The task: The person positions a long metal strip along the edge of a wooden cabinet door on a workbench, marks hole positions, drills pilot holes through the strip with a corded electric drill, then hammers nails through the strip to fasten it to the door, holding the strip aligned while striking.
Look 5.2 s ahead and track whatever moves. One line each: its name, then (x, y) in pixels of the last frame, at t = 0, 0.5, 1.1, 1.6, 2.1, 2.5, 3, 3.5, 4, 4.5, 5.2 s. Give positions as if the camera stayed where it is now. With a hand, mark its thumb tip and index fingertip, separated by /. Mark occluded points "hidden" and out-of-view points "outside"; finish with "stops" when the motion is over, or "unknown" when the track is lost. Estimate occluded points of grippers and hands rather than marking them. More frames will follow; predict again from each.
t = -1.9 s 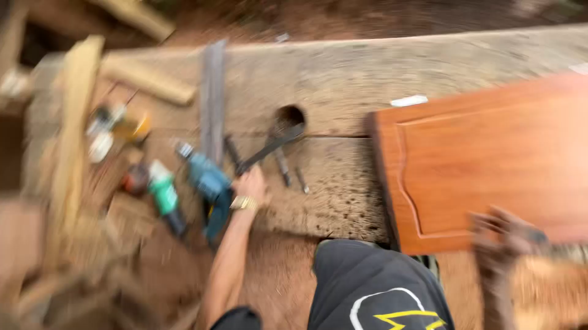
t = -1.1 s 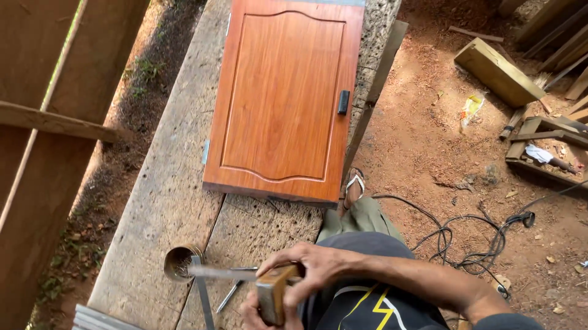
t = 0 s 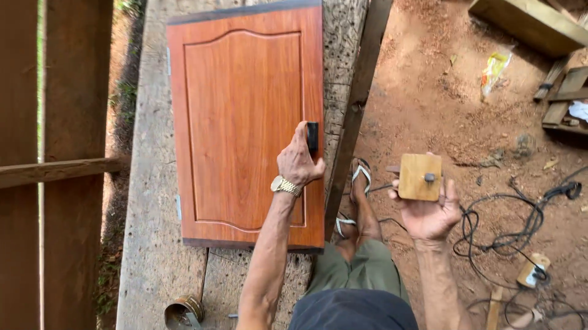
orange wooden cabinet door: (246, 128) (247, 131) (247, 131) (247, 131) (270, 136) (273, 140) (273, 134) (278, 131) (293, 132) (293, 120) (285, 93)
wooden marking gauge: (420, 177) (419, 194) (417, 192) (393, 209) (383, 212) (389, 204) (386, 206) (391, 210) (401, 204) (405, 197) (397, 201)
left hand: (317, 151)/(298, 120) (293, 126)/(287, 117) (322, 128)/(319, 122) (339, 104)/(325, 80) (222, 135)/(185, 149) (228, 151)/(195, 158) (242, 165)/(205, 170) (235, 185)/(203, 184) (250, 184)/(217, 188) (362, 120)/(348, 80) (366, 113)/(358, 75)
right hand: (455, 179)/(430, 154) (442, 196)/(418, 172) (442, 196)/(427, 173) (375, 222)/(396, 204) (361, 221)/(389, 208) (366, 218)/(388, 199) (365, 220)/(389, 203) (371, 225)/(395, 208) (382, 223)/(403, 199) (382, 215)/(404, 191) (376, 212)/(397, 195)

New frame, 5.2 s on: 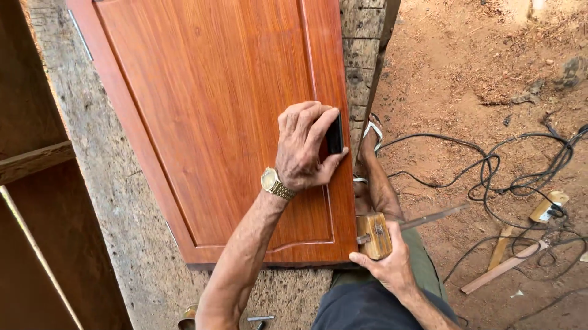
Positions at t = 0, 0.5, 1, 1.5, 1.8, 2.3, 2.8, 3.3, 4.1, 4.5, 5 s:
orange wooden cabinet door: (225, 124) (251, 105) (265, 112) (261, 112) (261, 112) (260, 99) (245, 90) (232, 81) (236, 90) stops
wooden marking gauge: (374, 236) (382, 185) (387, 155) (385, 163) (384, 164) (381, 180) (372, 125) (371, 118) (370, 127) (372, 110) (370, 117)
left hand: (344, 149)/(334, 104) (315, 72)/(304, 45) (350, 201)/(338, 160) (339, 190)/(336, 160) (338, 192)/(337, 162) (329, 197)/(332, 174) (315, 179)/(273, 150) (315, 187)/(271, 160) (341, 216)/(347, 201) (333, 238)/(312, 178) (324, 236)/(308, 173)
right hand: (350, 251)/(374, 225) (357, 203)/(383, 179) (360, 174)/(388, 150) (359, 181)/(384, 158) (358, 182)/(384, 159) (354, 194)/(384, 173) (381, 125)/(377, 118) (378, 124)/(382, 90) (376, 130)/(381, 97) (379, 113)/(384, 83) (376, 116)/(381, 87)

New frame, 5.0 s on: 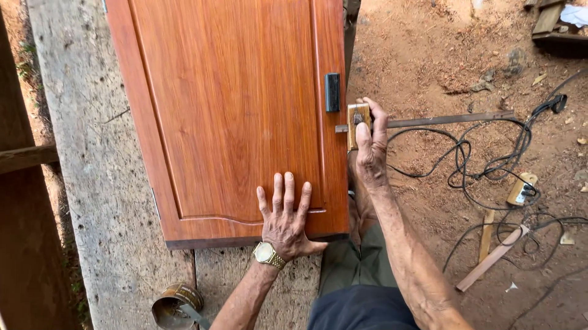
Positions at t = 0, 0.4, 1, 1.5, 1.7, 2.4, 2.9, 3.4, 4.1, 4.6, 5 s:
orange wooden cabinet door: (234, 110) (235, 113) (238, 134) (238, 148) (237, 143) (226, 94) (246, 119) (237, 91) (238, 85) (240, 90) (241, 95)
wooden marking gauge: (359, 126) (359, 111) (365, 183) (363, 212) (360, 235) (390, 94) (379, 72) (381, 41) (372, 107) (364, 169) (360, 184)
left hand: (326, 246)/(307, 182) (327, 245)/(306, 182) (325, 247)/(305, 181) (326, 248)/(304, 183) (325, 245)/(304, 179) (336, 106)/(309, 77) (342, 160)/(329, 137) (315, 50)/(295, 2) (317, 45)/(296, 1) stops
right hand: (364, 124)/(365, 100) (362, 113)/(364, 89) (363, 190)/(367, 165) (363, 228)/(367, 203) (361, 245)/(364, 220) (410, 83)/(413, 61) (391, 40)/(399, 19) outside (372, 52)/(382, 33) (361, 118)/(370, 101) (359, 136)/(368, 120)

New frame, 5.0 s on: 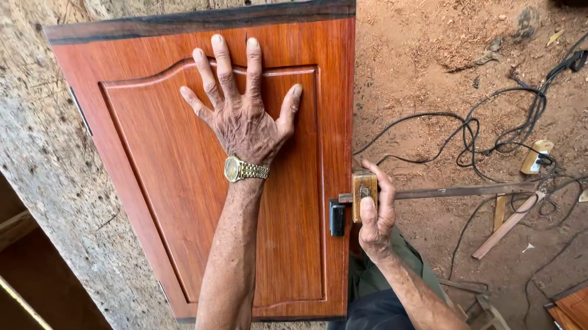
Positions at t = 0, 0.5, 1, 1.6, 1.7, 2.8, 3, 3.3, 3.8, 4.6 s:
orange wooden cabinet door: (221, 188) (232, 162) (240, 191) (226, 219) (226, 241) (119, 205) (117, 206) (140, 204) (113, 248) hidden
wooden marking gauge: (365, 195) outside outside hidden hidden outside outside outside stops
left hand: (298, 86)/(252, 40) (306, 76)/(263, 24) (312, 91)/(274, 39) outside/(342, 319) outside outside outside outside outside/(254, 318) unknown
right hand: (369, 199)/(374, 168) (385, 41)/(393, 5) outside (424, 329)/(409, 296) outside (187, 165)/(196, 137) (167, 148)/(185, 122) (178, 127)/(173, 49) (162, 106)/(140, 66) outside

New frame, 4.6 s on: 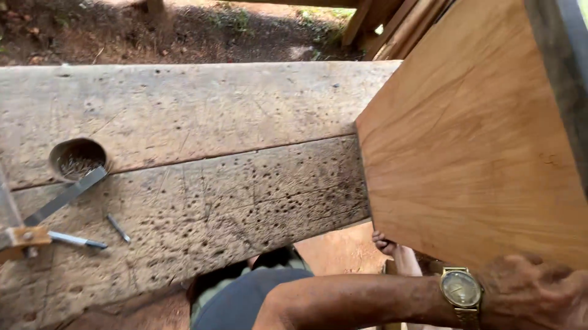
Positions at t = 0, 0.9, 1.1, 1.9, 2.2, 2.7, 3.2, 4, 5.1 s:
orange wooden cabinet door: (473, 147) (450, 215) (446, 216) (418, 237) (404, 270) (382, 238) (325, 231) (322, 235) (322, 235)
teal corded electric drill: outside outside outside outside outside outside outside outside (315, 282)
right hand: (468, 251)/(469, 249) outside outside outside (570, 328)/outside (508, 214)/(513, 223) (407, 230)/(424, 229) unknown

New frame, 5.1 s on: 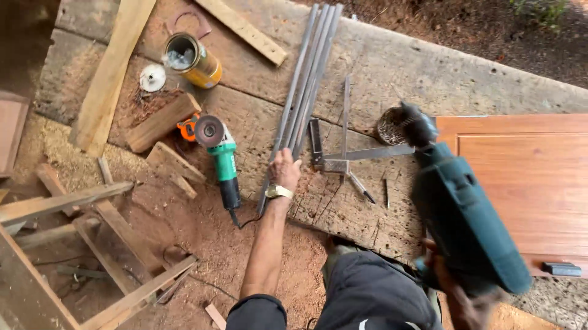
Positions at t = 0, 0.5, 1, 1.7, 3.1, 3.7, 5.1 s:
teal corded electric drill: (464, 220) outside outside outside outside outside outside
long gray metal strip: (311, 82) (322, 87) (524, 261) outside outside outside (448, 311)
left hand: (301, 161)/(290, 153) (294, 173)/(287, 175) outside/(437, 321) (484, 328)/(505, 322) outside outside (397, 287)/(390, 289)

